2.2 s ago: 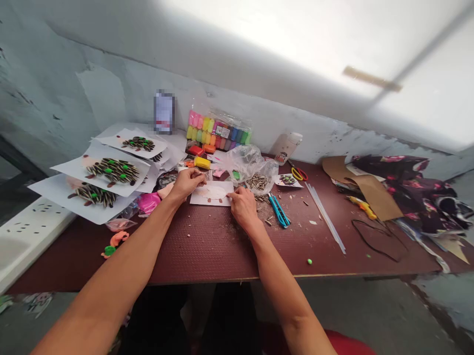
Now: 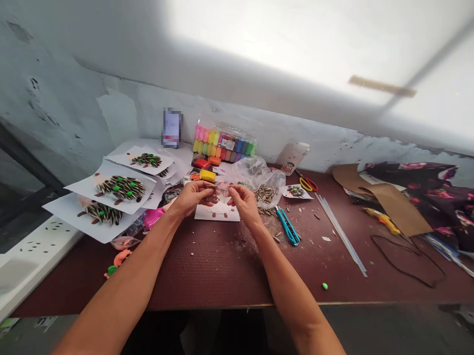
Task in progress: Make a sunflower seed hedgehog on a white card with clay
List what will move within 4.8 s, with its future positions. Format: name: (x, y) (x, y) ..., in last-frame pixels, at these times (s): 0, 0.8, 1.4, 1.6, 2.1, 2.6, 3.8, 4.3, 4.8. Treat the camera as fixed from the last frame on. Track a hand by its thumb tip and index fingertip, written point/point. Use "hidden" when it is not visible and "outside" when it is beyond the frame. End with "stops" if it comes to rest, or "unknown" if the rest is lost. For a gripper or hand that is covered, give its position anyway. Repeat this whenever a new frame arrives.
left hand: (220, 189)/(215, 188) (219, 195)/(218, 188) (221, 190)/(217, 189) (220, 189)/(217, 188) (222, 192)/(218, 189) (223, 196)/(220, 192) (223, 198)/(220, 192) (226, 197)/(219, 196) (221, 190)/(215, 189)
right hand: (229, 187)/(227, 191) (226, 193)/(227, 195) (229, 192)/(234, 194) (229, 193)/(228, 196) (228, 200)/(221, 196) (221, 197)/(220, 198) (222, 196)/(223, 202) (220, 198)/(219, 200) (225, 195)/(223, 198)

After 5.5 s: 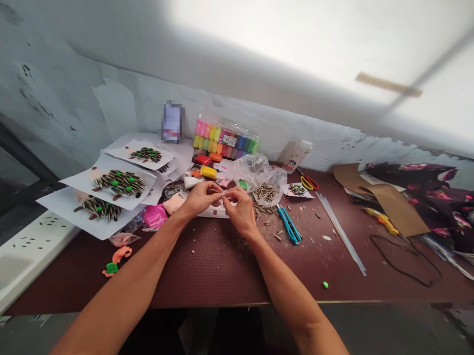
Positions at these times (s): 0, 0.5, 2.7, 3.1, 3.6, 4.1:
brown clay in clear plastic wrapper: (214, 196) (202, 191) hidden hidden hidden hidden
small brown clay piece: hidden (227, 194) (208, 199) (203, 198) stops
left hand: (227, 195)/(222, 193) (207, 182)/(211, 184) unknown
right hand: (225, 195)/(223, 198) (232, 192)/(228, 195) (209, 199)/(206, 202) (204, 198)/(201, 201) (202, 198)/(201, 200) (210, 202)/(199, 200)

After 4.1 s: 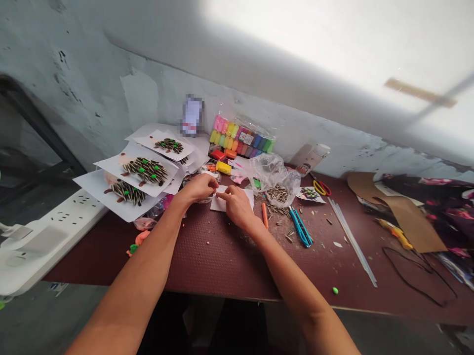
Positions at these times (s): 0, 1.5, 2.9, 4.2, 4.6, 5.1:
right hand: (225, 197)/(213, 195) (224, 199)/(212, 194) (217, 191)/(218, 192) (223, 195)/(220, 198) (225, 193)/(223, 201) (208, 202)/(209, 206)

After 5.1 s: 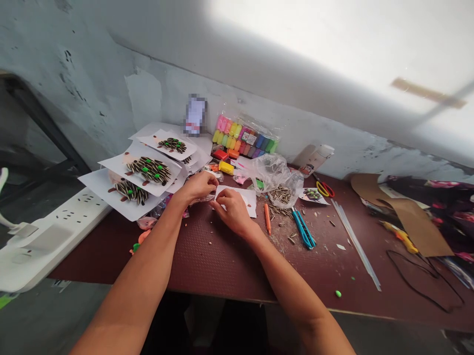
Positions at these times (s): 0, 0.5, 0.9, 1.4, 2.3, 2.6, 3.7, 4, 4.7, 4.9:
brown clay in clear plastic wrapper: hidden hidden hidden hidden hidden hidden (223, 186) (223, 181) (223, 173) (229, 181)
left hand: (212, 188)/(217, 189) (209, 188)/(218, 189) (210, 188)/(218, 189) (211, 188)/(219, 188) (211, 189)/(219, 189) (210, 189)/(219, 189) (230, 184)/(230, 178) (231, 182)/(229, 179) (210, 172)/(217, 169) (210, 180)/(217, 175)
right hand: (211, 202)/(211, 206) (228, 198)/(221, 198) (225, 201)/(216, 198) (226, 201)/(217, 198) (227, 199)/(216, 193) (225, 200)/(216, 196) (231, 187)/(228, 191) (234, 186)/(231, 192) (246, 169)/(241, 169) (249, 169)/(243, 166)

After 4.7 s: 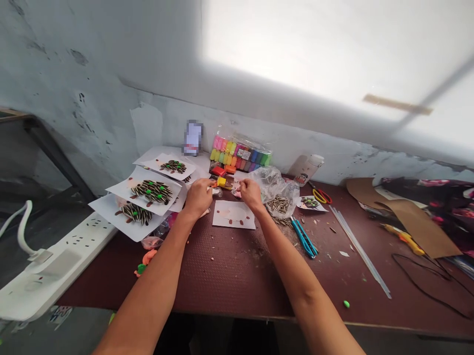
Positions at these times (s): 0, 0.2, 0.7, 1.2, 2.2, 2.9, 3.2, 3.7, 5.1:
brown clay in clear plastic wrapper: (221, 188) (227, 195) stops
black clay in clear plastic wrapper: hidden hidden hidden hidden (219, 189) (229, 200) (230, 201) (232, 202) (228, 201)
left hand: (208, 188)/(215, 185) (209, 196)/(216, 190) (219, 194)/(218, 186) (216, 182)/(220, 183) (222, 185)/(229, 181) (236, 196)/(231, 193) (235, 200)/(234, 196) (237, 203)/(236, 197) (238, 203)/(232, 199)
right hand: (242, 183)/(237, 183) (245, 183)/(240, 180) (240, 190)/(235, 188) (224, 190)/(222, 192) (230, 193)/(226, 194) (240, 195)/(238, 203) (238, 201)/(236, 203) (238, 202)/(242, 204) (234, 203)/(232, 206)

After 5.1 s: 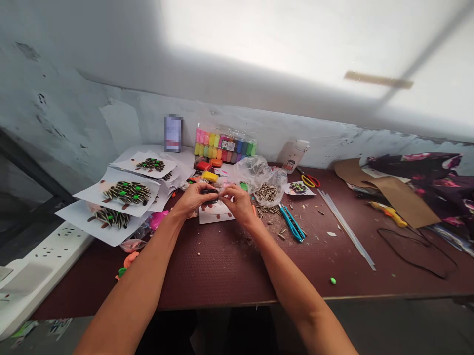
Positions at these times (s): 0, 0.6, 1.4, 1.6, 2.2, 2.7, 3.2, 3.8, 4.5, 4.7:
black clay in clear plastic wrapper: (210, 194) (209, 195) (208, 193) (198, 187) hidden hidden (178, 194) stops
small black clay piece: hidden hidden hidden (224, 188) (222, 193) (220, 194) (220, 192) (218, 193) (217, 195) (216, 191)
left hand: (222, 195)/(217, 192) (221, 195)/(216, 192) (216, 196)/(213, 192) (205, 191)/(207, 188) (189, 189)/(195, 184) (200, 191)/(207, 191) (219, 188)/(222, 188) (226, 185)/(225, 199) (221, 181)/(226, 195) (221, 181)/(226, 195)
right hand: (218, 195)/(217, 199) (218, 195)/(217, 199) (221, 196)/(218, 197) (228, 192)/(221, 188) (221, 193)/(223, 198) (221, 192)/(220, 192) (222, 192)/(221, 193) (218, 192)/(223, 196) (217, 195)/(220, 188) (217, 194)/(222, 186)

